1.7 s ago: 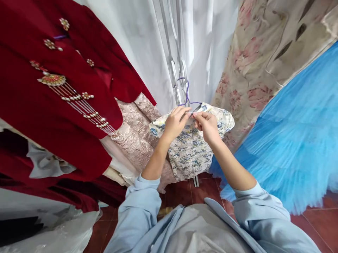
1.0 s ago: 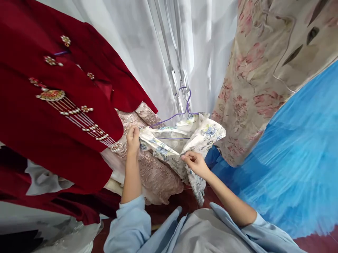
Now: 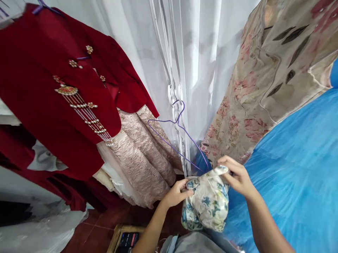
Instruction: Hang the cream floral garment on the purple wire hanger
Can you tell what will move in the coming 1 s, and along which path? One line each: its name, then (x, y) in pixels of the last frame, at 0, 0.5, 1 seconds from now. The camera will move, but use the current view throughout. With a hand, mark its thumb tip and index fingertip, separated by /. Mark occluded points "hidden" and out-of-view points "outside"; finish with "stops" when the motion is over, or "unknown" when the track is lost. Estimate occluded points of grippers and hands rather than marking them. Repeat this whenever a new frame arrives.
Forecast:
cream floral garment: (206, 202) (195, 179) (179, 162)
left hand: (194, 193)/(194, 190) (172, 192)/(172, 191) (143, 129)/(145, 137)
right hand: (218, 171)/(213, 173) (197, 137)/(199, 140) (196, 137)/(197, 137)

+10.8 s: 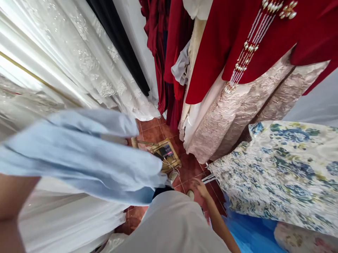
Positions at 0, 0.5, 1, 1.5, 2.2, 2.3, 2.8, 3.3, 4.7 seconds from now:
cream floral garment: (280, 172) (280, 172) (280, 172) (268, 175) (267, 172) (265, 173) (266, 167) (258, 177) (273, 188)

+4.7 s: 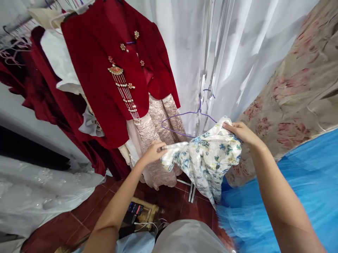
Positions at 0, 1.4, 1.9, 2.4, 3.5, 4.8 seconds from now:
cream floral garment: (206, 158) (182, 174) (185, 163) (188, 155) (209, 153) (197, 152)
right hand: (218, 124)/(228, 134) (208, 173)/(206, 169) (224, 184)/(221, 188) (193, 158)/(192, 158) (198, 172)/(204, 182) (204, 125)/(207, 133)

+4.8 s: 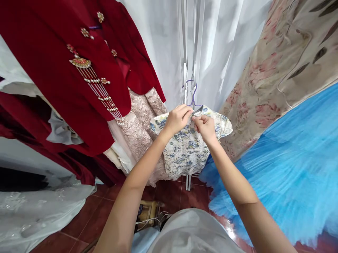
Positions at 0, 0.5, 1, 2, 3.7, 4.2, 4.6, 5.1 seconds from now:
cream floral garment: (187, 144) (181, 143) (182, 171) (195, 144) (192, 142) (197, 145) (197, 140) (190, 139)
left hand: (192, 111)/(193, 114) (143, 106)/(144, 112) (190, 141)/(192, 142) (162, 135)/(156, 139) (157, 116)/(157, 115) (152, 116)/(153, 116) (149, 111)/(152, 110) (150, 114)/(152, 117)
right hand: (191, 115)/(194, 123) (185, 143)/(188, 147) (184, 154)/(184, 149) (221, 117)/(223, 119) unknown

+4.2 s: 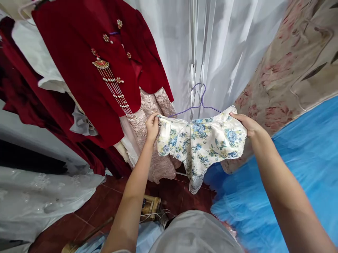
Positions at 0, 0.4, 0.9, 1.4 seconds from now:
cream floral garment: (201, 144) (202, 140) (194, 138) (197, 142)
right hand: (227, 115)/(225, 117) (230, 114)/(228, 116) (222, 115)/(220, 118) (219, 118)/(219, 124)

